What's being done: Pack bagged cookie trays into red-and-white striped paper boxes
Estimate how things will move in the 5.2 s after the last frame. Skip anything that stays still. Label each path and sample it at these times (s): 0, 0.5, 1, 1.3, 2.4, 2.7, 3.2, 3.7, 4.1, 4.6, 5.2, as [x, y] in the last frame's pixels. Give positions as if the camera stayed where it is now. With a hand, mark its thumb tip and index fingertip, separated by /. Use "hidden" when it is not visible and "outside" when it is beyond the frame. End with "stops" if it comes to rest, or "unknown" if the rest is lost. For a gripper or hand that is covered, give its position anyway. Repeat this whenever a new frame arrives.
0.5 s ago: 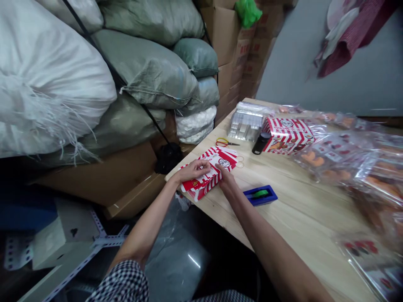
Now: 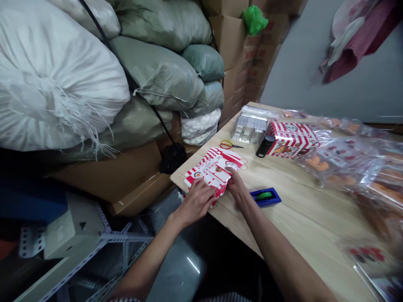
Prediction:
stack of flat red-and-white striped boxes: [213, 172] [240, 154] [296, 146] [327, 152] [207, 178] [209, 179] [208, 173] stops
red-and-white striped paper box: hidden hidden hidden hidden hidden hidden [209, 176] [355, 298] outside outside outside
blue tape dispenser: [265, 198] [265, 198] [265, 198] [265, 198] [265, 198] [265, 198] [254, 188] [252, 185] stops
left hand: [214, 199]/[216, 201] [213, 201]/[217, 203] [233, 170]/[230, 174] [227, 136]/[228, 139] [207, 168]/[203, 158] [212, 173]/[202, 157] [221, 185]/[217, 186] [302, 270]/[299, 259] outside/[372, 299] [368, 299]/outside outside/[375, 277]
right hand: [225, 164]/[223, 165] [258, 155]/[258, 152] [319, 153]/[317, 142] [348, 159]/[355, 146] [216, 165]/[219, 165] [245, 209]/[246, 202] [261, 198]/[265, 190] outside/[350, 286] outside outside outside

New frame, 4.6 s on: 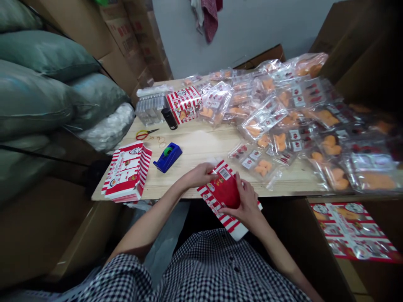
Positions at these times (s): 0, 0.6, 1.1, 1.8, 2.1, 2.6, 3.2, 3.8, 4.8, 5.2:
red-and-white striped paper box: [227, 198] [234, 174] [223, 173] [231, 188] [232, 191] [228, 197] [228, 199] [221, 213] [217, 212] [223, 218]
left hand: [219, 179]/[220, 184] [224, 188]/[211, 167] [225, 183]/[220, 173] [228, 191]/[222, 176] [230, 192]/[224, 179] [225, 195]/[223, 187] [213, 185]/[208, 170] [204, 186]/[208, 185] [206, 172]/[209, 178] [207, 188]/[210, 197]
right hand: [220, 207]/[234, 174] [227, 188]/[253, 163] [215, 204]/[237, 170] [232, 195]/[230, 184] [234, 188]/[232, 184] [239, 193]/[235, 182] [230, 192]/[233, 183] [235, 197]/[236, 180] [234, 185]/[230, 173] [232, 188]/[226, 185]

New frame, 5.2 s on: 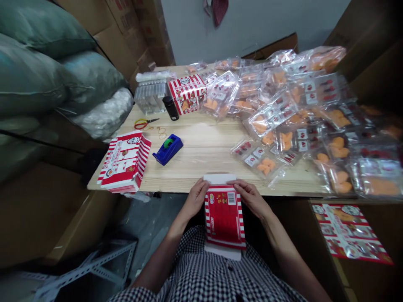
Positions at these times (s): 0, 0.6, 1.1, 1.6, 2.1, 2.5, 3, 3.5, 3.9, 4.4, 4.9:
red-and-white striped paper box: [224, 216] [223, 213] [224, 220] [226, 222] [225, 219] [225, 222] [225, 223] [236, 206] [229, 207] [227, 213] [227, 190]
blue tape dispenser: [168, 148] [168, 148] [168, 148] [168, 148] [168, 148] [168, 148] [168, 148] [171, 145] [180, 148] stops
left hand: [209, 184]/[211, 193] [209, 179]/[209, 175] [211, 191]/[217, 187] [216, 195]/[220, 188] [216, 189]/[222, 187] [215, 206]/[222, 189] [214, 203]/[220, 194] [174, 154]/[162, 140] [173, 147]/[173, 151] [170, 150]/[170, 152] [167, 160]/[165, 163]
right hand: [235, 185]/[229, 182] [234, 180]/[235, 169] [236, 189]/[230, 184] [233, 195]/[225, 190] [231, 187]/[224, 188] [235, 198]/[226, 191] [228, 200]/[222, 195] [254, 186]/[250, 178] [247, 177]/[245, 170] [243, 184]/[240, 177] [251, 171]/[252, 164]

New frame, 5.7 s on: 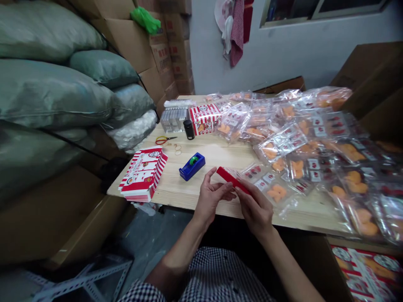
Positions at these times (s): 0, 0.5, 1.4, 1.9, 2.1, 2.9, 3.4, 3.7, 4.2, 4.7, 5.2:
red-and-white striped paper box: [233, 181] [232, 208] [224, 194] [224, 183] [225, 183] [218, 186] [224, 187] [226, 190] [231, 195] [233, 194] [235, 195]
bagged cookie tray: [268, 186] [268, 186] [268, 186] [271, 182] [278, 185] [172, 189] [173, 195] [169, 194] [184, 203] [189, 199] [190, 199]
left hand: [232, 183]/[217, 169] [231, 186]/[224, 170] [216, 186]/[217, 180] [214, 177]/[215, 169] [220, 178]/[220, 165] [169, 202]/[166, 197] [172, 206]/[170, 203] [169, 206]/[168, 203] [183, 211]/[184, 205] [188, 208]/[193, 198] [188, 206]/[193, 196]
right hand: [241, 198]/[235, 189] [247, 186]/[247, 184] [245, 185]/[245, 185] [274, 199]/[272, 188] [293, 200]/[289, 193] [226, 201]/[221, 172] [223, 208]/[214, 177] [224, 211]/[216, 179] [227, 217]/[218, 183] [229, 217]/[219, 183] [232, 218]/[222, 183]

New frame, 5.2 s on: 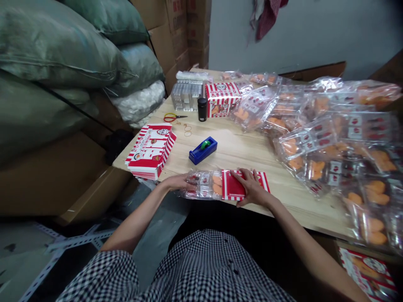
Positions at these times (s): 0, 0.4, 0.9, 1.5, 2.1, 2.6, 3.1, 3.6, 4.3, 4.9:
red-and-white striped paper box: [245, 185] [246, 184] [241, 183] [266, 180] [269, 185] [269, 183] [269, 183] [265, 180] [270, 185] [256, 211]
bagged cookie tray: [204, 185] [212, 179] [218, 171] [270, 174] [274, 180] [272, 181] [275, 180] [270, 175] [276, 182] [265, 188]
left hand: [198, 190]/[203, 181] [210, 180]/[208, 174] [220, 178]/[223, 173] [258, 179]/[262, 171] [255, 174]/[260, 176] [256, 175]/[257, 169] [259, 173]/[261, 167] [248, 169]/[251, 164] [259, 173]/[266, 166] [252, 182]/[254, 171]
right hand: [238, 207]/[232, 172] [237, 203]/[235, 170] [230, 196]/[234, 167] [253, 188]/[299, 176] [292, 184]/[286, 188] [286, 181]/[286, 186] [295, 185]/[285, 179] [286, 180]/[285, 182] [292, 186]/[286, 183] [280, 194]/[280, 188]

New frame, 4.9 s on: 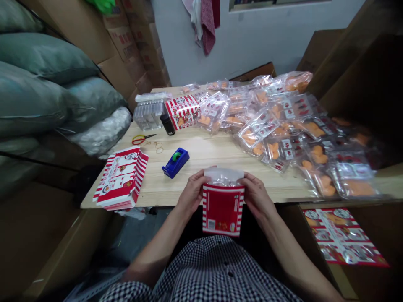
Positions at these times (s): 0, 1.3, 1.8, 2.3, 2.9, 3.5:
red-and-white striped paper box: [223, 204] [222, 254] [223, 250] [223, 253] [221, 255] [223, 249]
left hand: [213, 179]/[215, 169] [211, 229]/[216, 224] [217, 222]/[222, 217] [217, 223]/[222, 222] [212, 235]/[218, 229] [170, 163]/[168, 168]
right hand: [237, 182]/[237, 177] [233, 231]/[225, 226] [227, 223]/[221, 219] [225, 223]/[223, 225] [228, 233]/[219, 225] [224, 223]/[218, 225]

